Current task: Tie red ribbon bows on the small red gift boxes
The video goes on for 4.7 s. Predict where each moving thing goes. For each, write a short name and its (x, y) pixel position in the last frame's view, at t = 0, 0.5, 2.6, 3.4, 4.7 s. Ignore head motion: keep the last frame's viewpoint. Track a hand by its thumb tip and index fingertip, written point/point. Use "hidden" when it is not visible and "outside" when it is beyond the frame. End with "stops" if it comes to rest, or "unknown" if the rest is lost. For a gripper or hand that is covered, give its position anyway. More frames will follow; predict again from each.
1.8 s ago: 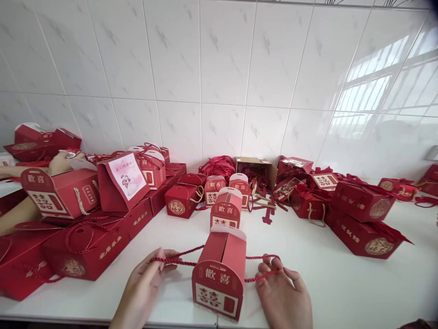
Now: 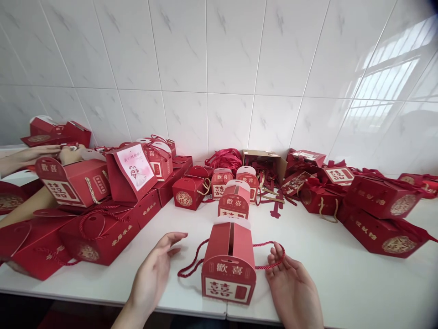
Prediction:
small red gift box with rope handles: (229, 264) (229, 264) (229, 264) (233, 237) (233, 244)
red satin ribbon: hidden hidden (353, 217) (302, 236) (270, 248)
left hand: (170, 243)/(184, 237) (212, 205)/(210, 204) (188, 268)/(189, 259) (234, 225)/(234, 224) (246, 226)/(246, 219)
right hand: (285, 254)/(280, 246) (282, 253)/(277, 248) (382, 184)/(384, 184) (290, 208)/(288, 235) (257, 228)/(265, 249)

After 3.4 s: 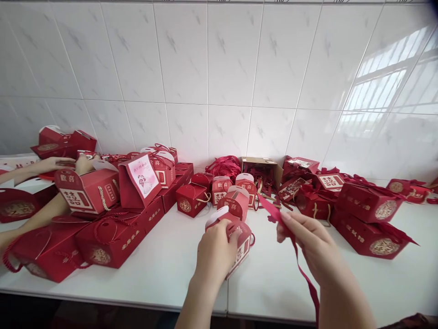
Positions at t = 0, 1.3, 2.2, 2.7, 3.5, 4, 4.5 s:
small red gift box with rope handles: (234, 240) (233, 247) (229, 246) (235, 253) (242, 264) stops
red satin ribbon: (291, 238) (267, 250) (250, 247) (263, 252) (269, 270) (272, 273) (272, 275)
left hand: (235, 229)/(235, 229) (245, 230)/(245, 224) (223, 217)/(223, 207) (226, 218)/(224, 218) (223, 219)/(226, 218) (226, 221)/(228, 224) (228, 222)/(225, 234)
right hand: (281, 214)/(280, 237) (255, 232)/(262, 251) (256, 218)/(253, 218) (272, 217)/(273, 236) (237, 231)/(242, 242) (237, 231)/(244, 245) (235, 228)/(240, 242)

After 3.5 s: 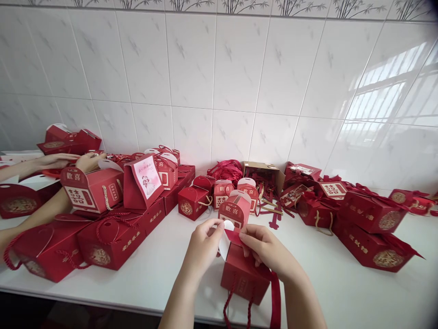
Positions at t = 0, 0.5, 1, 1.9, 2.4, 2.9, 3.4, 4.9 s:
small red gift box with rope handles: (245, 270) (249, 271) (249, 272) (250, 266) (250, 266) (250, 294) stops
red satin ribbon: (272, 277) (276, 280) (276, 283) (277, 259) (261, 242) (262, 239) (266, 237) (268, 239)
left hand: (226, 223)/(228, 222) (230, 225)/(231, 228) (232, 226)/(228, 239) (235, 234)/(228, 244) (221, 229)/(211, 241) (226, 247)/(225, 240) (211, 205)/(215, 202) (264, 191)/(243, 162)
right hand: (240, 236)/(245, 247) (240, 236)/(248, 250) (239, 232)/(243, 247) (253, 240)/(265, 240) (268, 239)/(275, 240) (277, 249)/(266, 264) (302, 227)/(298, 224) (270, 191)/(264, 202)

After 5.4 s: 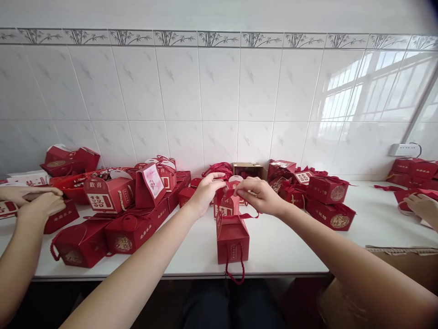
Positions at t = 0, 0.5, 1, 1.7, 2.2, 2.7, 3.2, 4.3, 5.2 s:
small red gift box with rope handles: (233, 239) (233, 239) (233, 239) (231, 240) (232, 241) (232, 242) (238, 245) (245, 249) (242, 248)
red satin ribbon: (238, 206) (237, 206) (230, 196) (233, 222) (232, 222) (231, 226) (238, 222) (239, 226) (235, 225)
left hand: (226, 183)/(226, 175) (229, 193)/(233, 176) (199, 188)/(202, 183) (219, 223)/(217, 220) (223, 223)/(216, 219) (210, 221)/(208, 225) unknown
right hand: (238, 192)/(235, 197) (239, 193)/(234, 194) (259, 193)/(255, 198) (239, 233)/(239, 217) (235, 229)/(241, 222) (255, 230)/(265, 228) (240, 220)/(247, 229) (253, 229)/(255, 229) (258, 228)/(265, 230)

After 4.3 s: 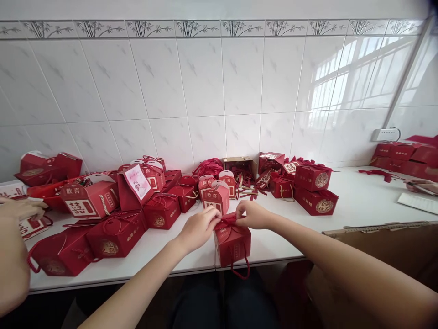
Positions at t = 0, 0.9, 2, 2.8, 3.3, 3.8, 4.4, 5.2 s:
small red gift box with rope handles: (233, 242) (230, 241) (248, 205) (351, 185) stops
red satin ribbon: (229, 220) (224, 221) (245, 193) (369, 193) stops
small red gift box: (216, 197) (216, 197) (216, 197) (216, 197) (220, 196) (224, 223) (226, 222) (233, 221)
left hand: (217, 218)/(220, 222) (217, 216)/(212, 224) (207, 227)/(203, 223) (213, 227)/(203, 213) (228, 199)/(207, 183) (223, 231)/(218, 205) (217, 203)/(206, 191) (218, 197)/(211, 194)
right hand: (239, 222)/(241, 223) (244, 221)/(250, 222) (249, 204)/(247, 183) (268, 211)/(264, 199) (264, 216)/(260, 197) (262, 231)/(256, 216) (245, 204)/(254, 196) (243, 183)/(246, 176)

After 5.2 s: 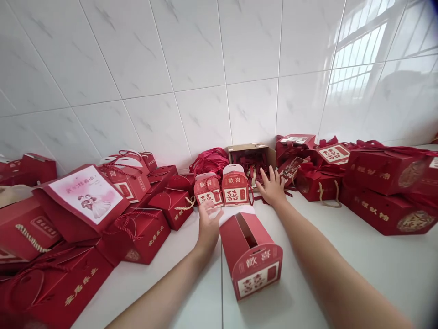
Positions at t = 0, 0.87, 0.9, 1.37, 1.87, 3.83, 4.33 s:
small red gift box: (208, 191) (201, 189) (202, 189) (207, 187) (208, 189) (237, 191) (237, 191)
red satin ribbon: hidden hidden hidden hidden hidden (206, 195) (200, 230)
left hand: (222, 209)/(212, 203) (211, 192)/(189, 190) (210, 192)/(189, 190) (200, 184)/(203, 191) (194, 182)/(202, 188) (217, 209)/(215, 205) (216, 268)/(207, 244)
right hand: (258, 182)/(262, 170) (245, 195)/(252, 182) (247, 194)/(252, 182) (251, 199)/(248, 205) (246, 208)/(242, 211) (241, 223)/(239, 221) unknown

